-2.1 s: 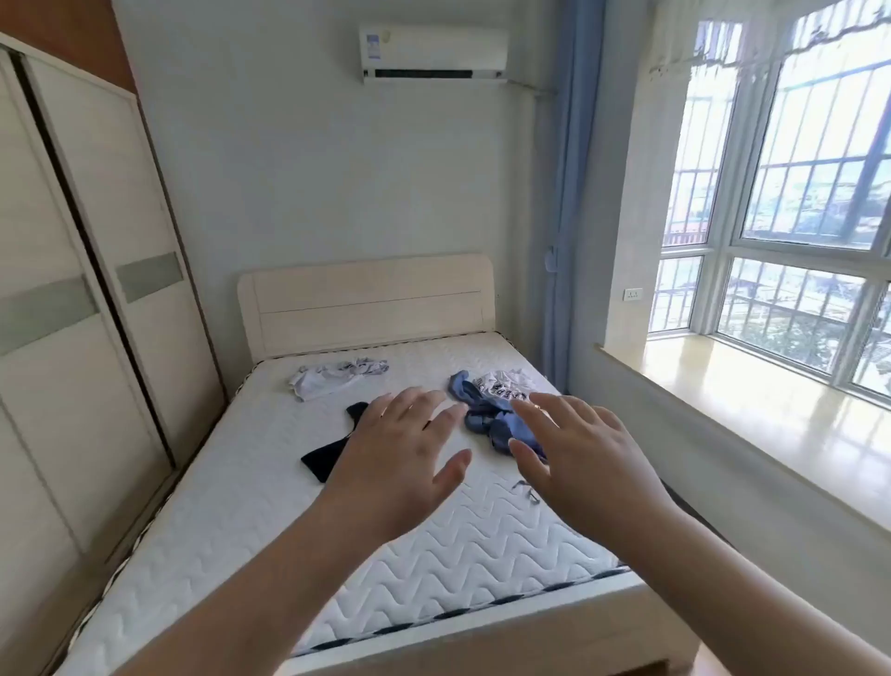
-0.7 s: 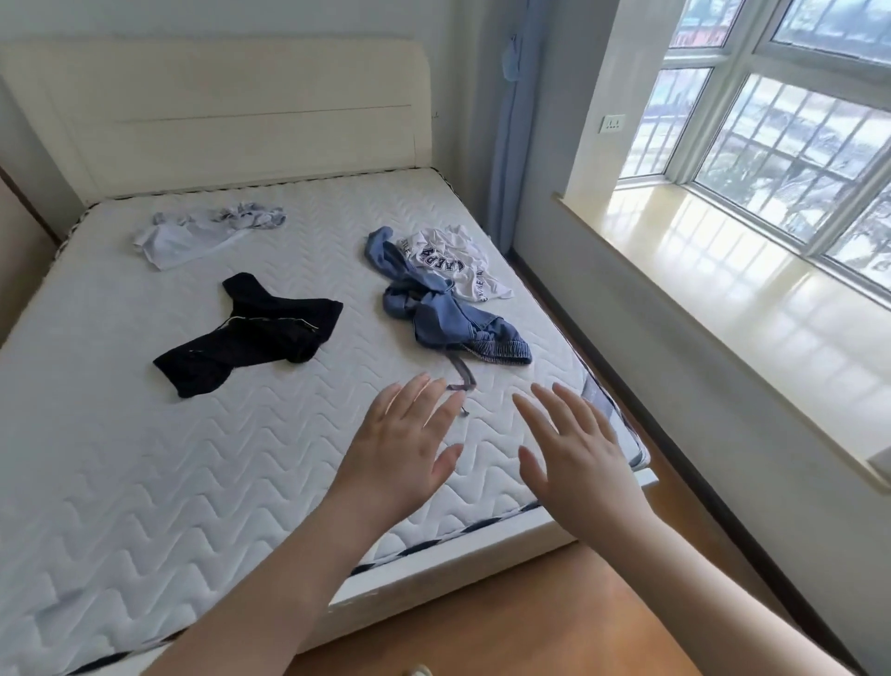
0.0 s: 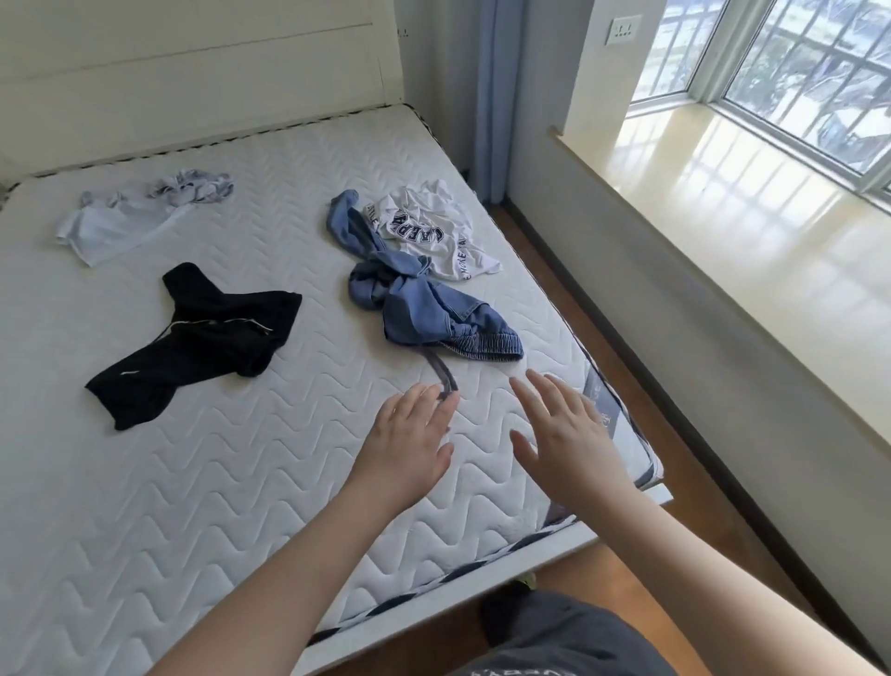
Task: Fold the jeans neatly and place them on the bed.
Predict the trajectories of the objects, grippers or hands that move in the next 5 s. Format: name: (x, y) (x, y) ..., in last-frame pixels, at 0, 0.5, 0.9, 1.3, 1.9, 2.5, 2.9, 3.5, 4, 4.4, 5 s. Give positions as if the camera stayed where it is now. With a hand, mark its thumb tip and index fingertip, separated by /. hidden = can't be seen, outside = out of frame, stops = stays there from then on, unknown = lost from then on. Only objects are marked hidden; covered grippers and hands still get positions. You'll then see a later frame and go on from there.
blue jeans: (409, 293) (409, 293) (409, 293) (409, 293) (421, 304) (435, 332) (436, 348) (430, 389) (351, 408) (381, 398) (384, 337)
left hand: (440, 463)/(442, 409) (469, 376)/(469, 346) (467, 349)/(469, 326) (458, 341)/(464, 318) (462, 345)/(463, 345) (435, 316)/(438, 308) (417, 347)/(394, 308) (349, 289)/(323, 295) (297, 228)/(276, 259) (239, 271)/(223, 239) (196, 172)/(182, 143)
right hand: (509, 428)/(514, 377) (517, 346)/(514, 318) (497, 347)/(501, 313) (505, 359)/(513, 328) (500, 365)/(502, 359) (507, 379)/(504, 372) (513, 374)/(504, 361) (506, 319)/(504, 326) (443, 360)/(448, 353) (467, 278)/(476, 277) (468, 174)/(463, 163)

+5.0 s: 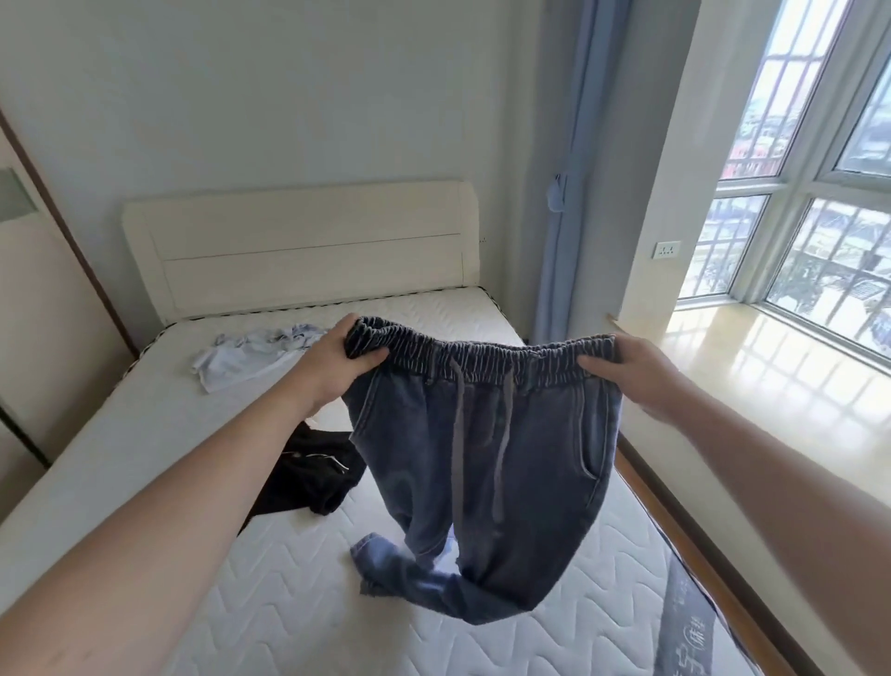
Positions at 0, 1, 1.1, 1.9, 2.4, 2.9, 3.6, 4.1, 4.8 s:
blue jeans: (480, 488) (464, 267) (462, 266) (472, 330) (479, 343) (479, 381) (449, 396) (448, 386) (538, 386)
left hand: (388, 350)/(380, 330) outside outside (309, 101)/(326, 112) (320, 134)/(343, 159) (398, 183)/(427, 220) (447, 230)/(428, 218) (417, 249)/(432, 235) (558, 274)/(533, 144)
right hand: (579, 365)/(575, 357) outside outside/(627, 8) (618, 154)/(624, 147) (610, 113)/(582, 170) (510, 165)/(471, 207) (456, 250)/(447, 223) (487, 249)/(494, 221) (553, 268)/(578, 238)

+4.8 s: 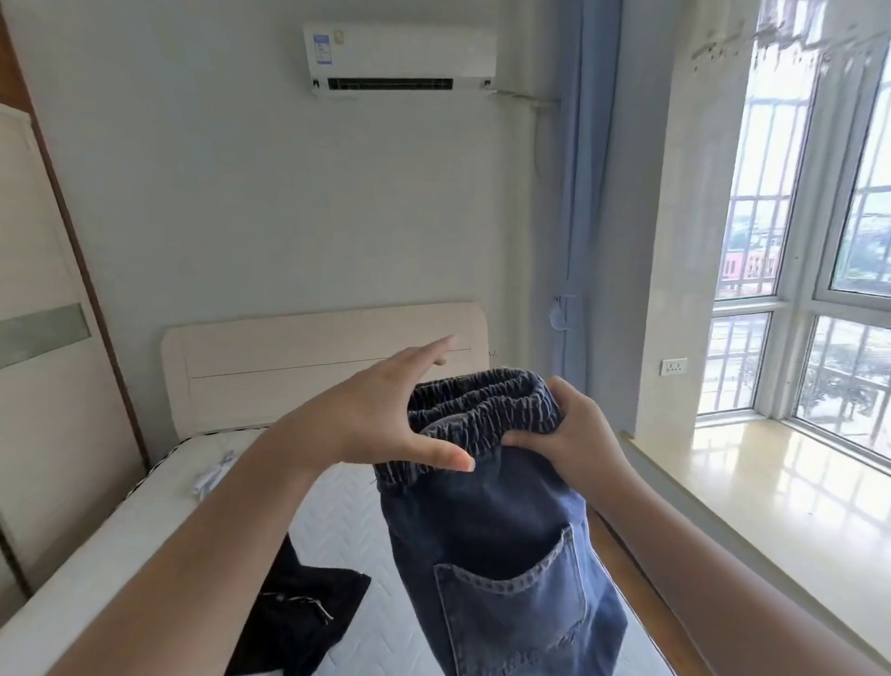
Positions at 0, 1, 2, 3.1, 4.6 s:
blue jeans: (501, 557) outside (663, 532) outside outside
left hand: (471, 469)/(459, 335) (504, 540)/(508, 499) (458, 504)/(455, 483) outside outside
right hand: (495, 440)/(520, 408) (629, 615)/(614, 659) (725, 432)/(711, 429) outside outside

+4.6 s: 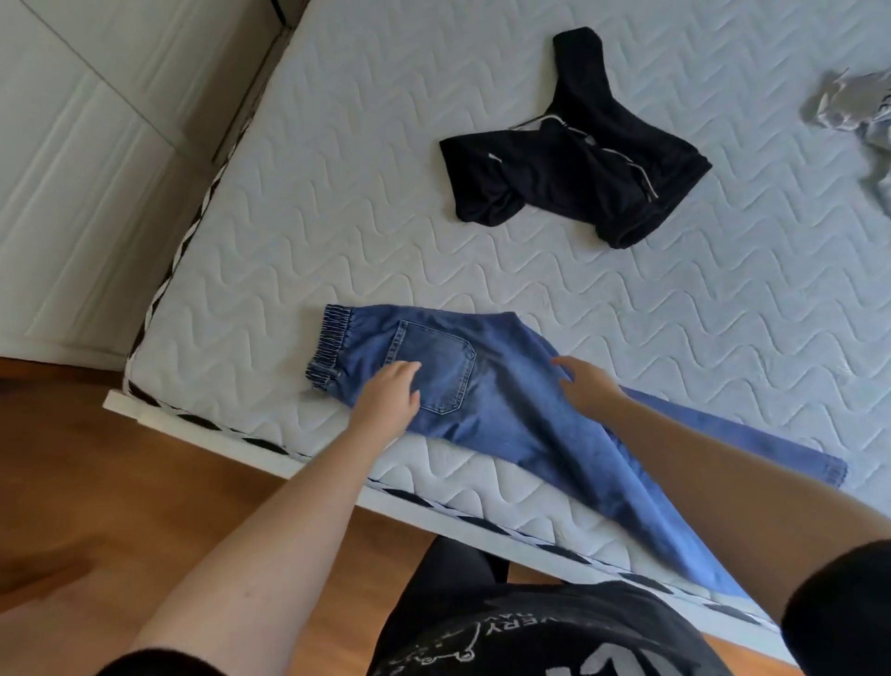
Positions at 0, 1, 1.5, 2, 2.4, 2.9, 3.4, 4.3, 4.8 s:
blue jeans: (536, 407) (536, 407) (536, 419) (552, 416) (532, 399) (515, 398) (515, 398) (602, 431) (621, 461)
left hand: (415, 390)/(414, 361) (674, 517)/(679, 492) (687, 566)/(699, 509) (639, 487)/(639, 470) (527, 394)/(563, 389) (531, 448)/(540, 421) (690, 474)/(712, 454) (835, 426)/(827, 424) (830, 451)/(816, 446)
right hand: (565, 381)/(553, 361) (796, 573)/(801, 538) (767, 543)/(765, 538) (731, 497)/(719, 480) (610, 456)/(600, 436) (657, 473)/(655, 444) (785, 525)/(794, 490) (817, 486)/(826, 490) (858, 551)/(857, 568)

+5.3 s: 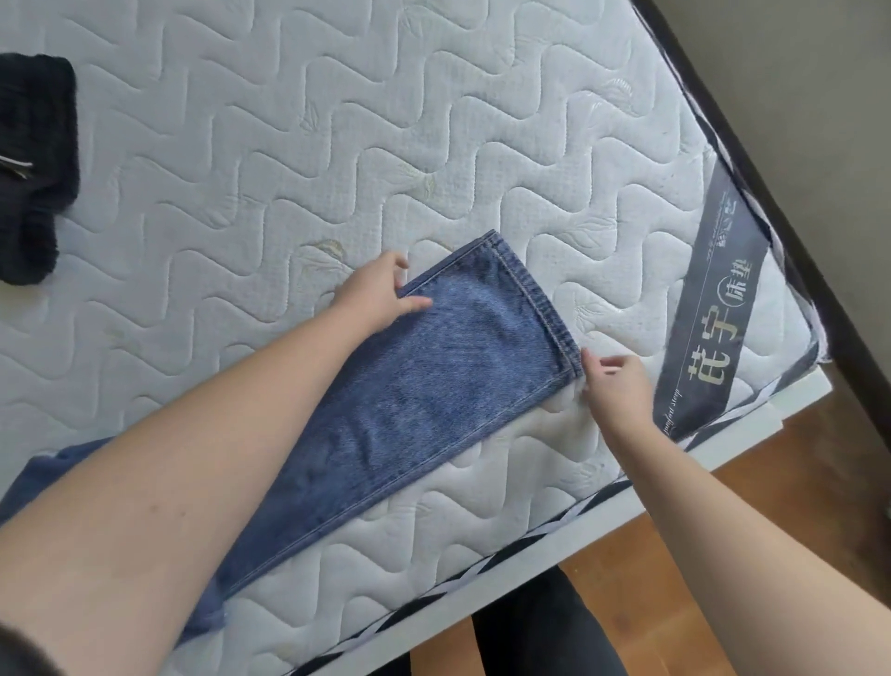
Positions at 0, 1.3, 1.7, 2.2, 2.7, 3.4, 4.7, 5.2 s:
blue jeans: (327, 460) (280, 478) (274, 471) (267, 482) (328, 487) (381, 459) (211, 517) (165, 588)
left hand: (431, 303)/(405, 275) (254, 375)/(252, 378) (225, 442)/(210, 421) (248, 398)/(255, 386) (446, 310)/(440, 300) (496, 248)/(492, 233) outside (81, 640)/(79, 631)
right hand: (581, 347)/(587, 368) (395, 494)/(410, 526) (336, 516)/(349, 530) (399, 476)/(408, 494) (553, 370)/(558, 366) (604, 362)/(627, 374) (117, 657)/(144, 628) (195, 603)/(216, 600)

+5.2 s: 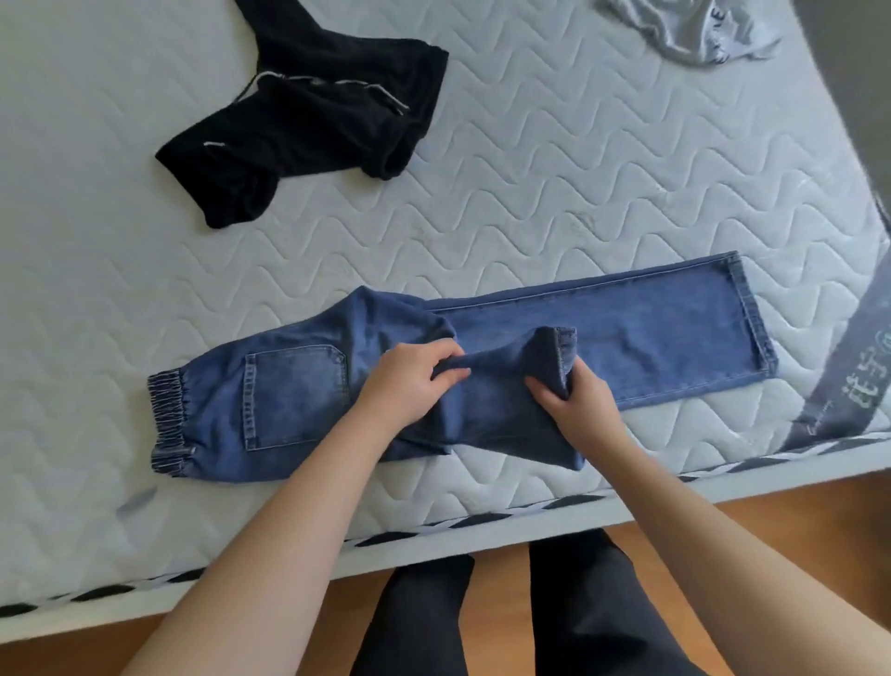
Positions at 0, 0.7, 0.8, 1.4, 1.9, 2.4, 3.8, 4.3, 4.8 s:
blue jeans: (466, 383) (604, 361) (610, 355) (600, 366) (616, 369) (604, 373) (479, 363) (473, 359) (468, 360)
left hand: (466, 371)/(460, 367) (714, 278)/(686, 278) (712, 280)/(692, 276) (702, 262)/(704, 259) (734, 264)/(727, 265) (688, 268)/(696, 258) (414, 296)/(394, 279) (407, 312)/(393, 296) (382, 331)/(396, 303)
right hand: (527, 380)/(546, 380) (795, 319)/(810, 331) (796, 311)/(826, 328) (757, 339)/(783, 345) (773, 337)/(804, 354) (788, 345)/(811, 334) (474, 307)/(470, 303) (463, 297)/(479, 292) (487, 303)/(480, 292)

